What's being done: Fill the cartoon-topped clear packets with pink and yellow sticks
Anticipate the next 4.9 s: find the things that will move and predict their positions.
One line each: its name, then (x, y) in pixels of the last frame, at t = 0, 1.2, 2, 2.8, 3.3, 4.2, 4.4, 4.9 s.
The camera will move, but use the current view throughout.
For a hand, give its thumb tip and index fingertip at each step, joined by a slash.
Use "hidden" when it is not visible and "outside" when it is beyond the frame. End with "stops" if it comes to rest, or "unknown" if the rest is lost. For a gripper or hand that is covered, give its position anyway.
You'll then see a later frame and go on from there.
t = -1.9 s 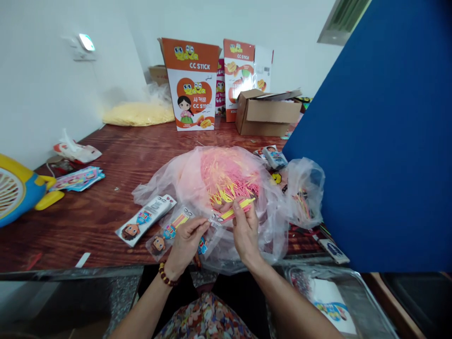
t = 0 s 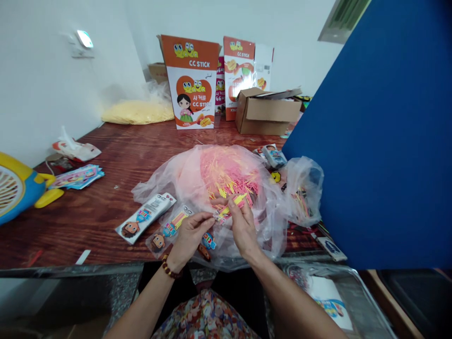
clear cartoon packet: (210, 239) (204, 212) (189, 222) (170, 229) stops
bunch of yellow and pink sticks: (232, 205) (208, 203) (192, 208) (179, 217) stops
left hand: (216, 220)/(217, 219) (199, 196)/(203, 194) (191, 218)/(190, 216) (152, 207)/(146, 205) (154, 202)/(144, 195) (228, 219)/(228, 219) (229, 227)/(228, 228) (228, 232)/(234, 222)
right hand: (230, 200)/(221, 201) (211, 199)/(219, 203) (196, 206)/(202, 212) (237, 203)/(238, 205) (243, 215)/(244, 218) (243, 217)/(241, 217) (245, 216)/(246, 216) (244, 206)/(243, 206)

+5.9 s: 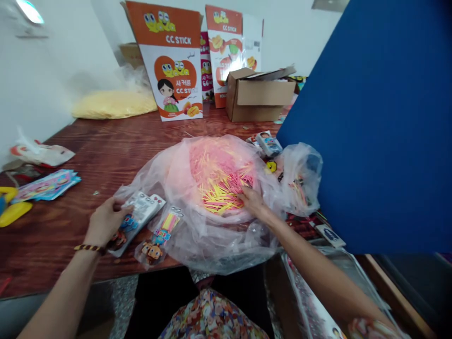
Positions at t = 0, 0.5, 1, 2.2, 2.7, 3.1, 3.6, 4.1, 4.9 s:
clear cartoon packet: (129, 217) (128, 218) (123, 219) (195, 252) (199, 252) (200, 254) (202, 247) (198, 237) (181, 235)
bunch of pink sticks: hidden hidden hidden (213, 206) (225, 199) (225, 197) (222, 207) (211, 220) (197, 210)
left hand: (132, 205)/(126, 205) (127, 201)/(124, 201) (119, 199)/(118, 195) (204, 230)/(203, 237) (205, 230)/(203, 241) (205, 230)/(206, 241) (208, 225)/(211, 227) (209, 212)/(211, 212) (199, 220)/(201, 215)
right hand: (240, 194)/(241, 198) (234, 192)/(243, 193) (238, 195)/(239, 195) (215, 213)/(211, 212) (222, 197)/(221, 198) (222, 196)/(221, 196) (220, 205)/(214, 202) (214, 210)/(204, 195) (204, 205)/(204, 208)

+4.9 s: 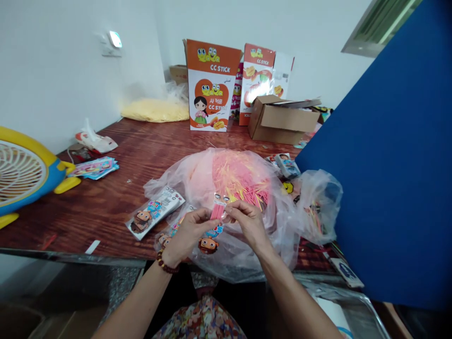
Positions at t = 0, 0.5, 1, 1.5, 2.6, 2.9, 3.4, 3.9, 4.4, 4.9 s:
clear cartoon packet: (213, 226) (206, 226) (177, 228) stops
clear cartoon packet: (155, 210) (155, 210) (155, 210) (155, 210) (171, 216) (177, 218) (193, 228) (202, 232) (204, 231) (206, 233)
bunch of pink sticks: (218, 212) (209, 215) (185, 216) stops
left hand: (221, 220)/(222, 217) (214, 227)/(214, 220) (184, 222)/(181, 222) (164, 200)/(156, 195) unknown
right hand: (227, 207)/(226, 211) (212, 216)/(214, 219) (234, 209)/(233, 213) (253, 215)/(251, 212) (252, 212)/(249, 213) (253, 210)/(252, 212) (253, 204)/(253, 208) (251, 209)/(250, 210) (250, 210)/(247, 215) (249, 210)/(245, 212)

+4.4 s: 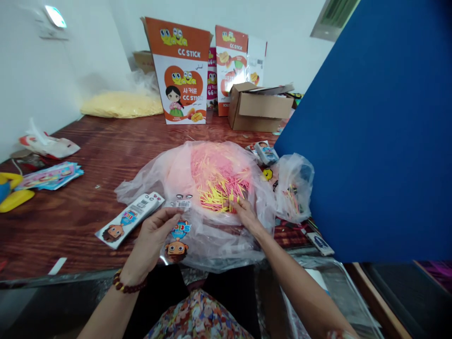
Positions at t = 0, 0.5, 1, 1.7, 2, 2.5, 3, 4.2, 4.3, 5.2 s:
clear cartoon packet: (179, 230) (180, 231) (183, 235) (195, 239) (190, 243) (198, 243) (201, 238) (196, 227) (195, 226) (195, 231)
bunch of pink and yellow sticks: hidden hidden hidden (220, 200) (212, 206) (226, 196) (209, 215) (201, 211) (200, 211) (201, 216)
left hand: (181, 217)/(180, 214) (185, 216)/(183, 216) (189, 218)/(185, 219) (206, 223)/(202, 229) (205, 226)/(199, 237) (205, 227)/(206, 235) (205, 222)/(207, 223) (204, 220)/(205, 216) (203, 219)/(204, 217) (204, 228)/(205, 221)
right hand: (230, 201)/(228, 206) (229, 201)/(227, 204) (231, 201)/(228, 202) (216, 207)/(218, 211) (211, 216)/(214, 218) (226, 192)/(222, 191) (209, 205)/(206, 188) (208, 202)/(212, 202) (204, 208)/(209, 206) (210, 201)/(212, 206)

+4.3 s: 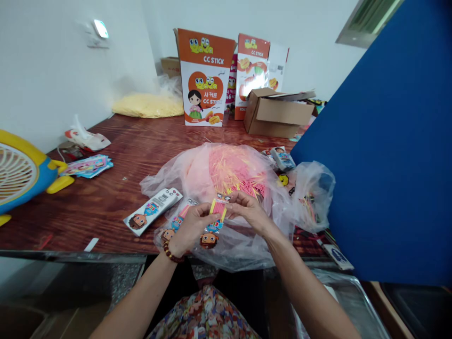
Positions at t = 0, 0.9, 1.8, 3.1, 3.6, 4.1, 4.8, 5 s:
clear cartoon packet: (214, 222) (216, 228) (182, 222) (177, 223) stops
clear cartoon packet: (152, 210) (152, 210) (152, 210) (152, 210) (157, 206) (154, 207) (149, 204) (158, 201)
bunch of pink and yellow sticks: (218, 209) (219, 214) (187, 214) stops
left hand: (223, 216)/(223, 214) (223, 225)/(224, 219) (183, 217)/(182, 213) unknown
right hand: (226, 206)/(229, 205) (231, 200)/(232, 205) (248, 203)/(246, 206) (248, 197)/(247, 198) (247, 194)/(248, 197) (246, 193)/(245, 193) (247, 193)/(245, 196) (251, 188)/(248, 192)

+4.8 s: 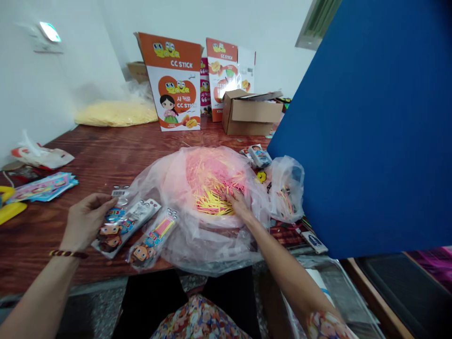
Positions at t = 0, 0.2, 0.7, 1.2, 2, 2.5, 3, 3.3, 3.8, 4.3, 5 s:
clear cartoon packet: (113, 222) (117, 220) (173, 243) (166, 246) (183, 243) (181, 246) (184, 245) (187, 232) (182, 219) (183, 225) (179, 228)
bunch of pink and yellow sticks: hidden hidden hidden hidden (202, 205) (214, 195) (202, 204) (195, 218) (190, 211) (189, 212) (183, 213)
left hand: (120, 200)/(114, 201) (131, 200)/(123, 199) (184, 224)/(180, 227) (178, 227)/(174, 232) (193, 224)/(188, 230) (190, 228)/(189, 236) (191, 225)/(193, 231) (194, 217)/(196, 219) (184, 211)/(190, 208) (185, 212)/(189, 206) (188, 222)/(188, 219)

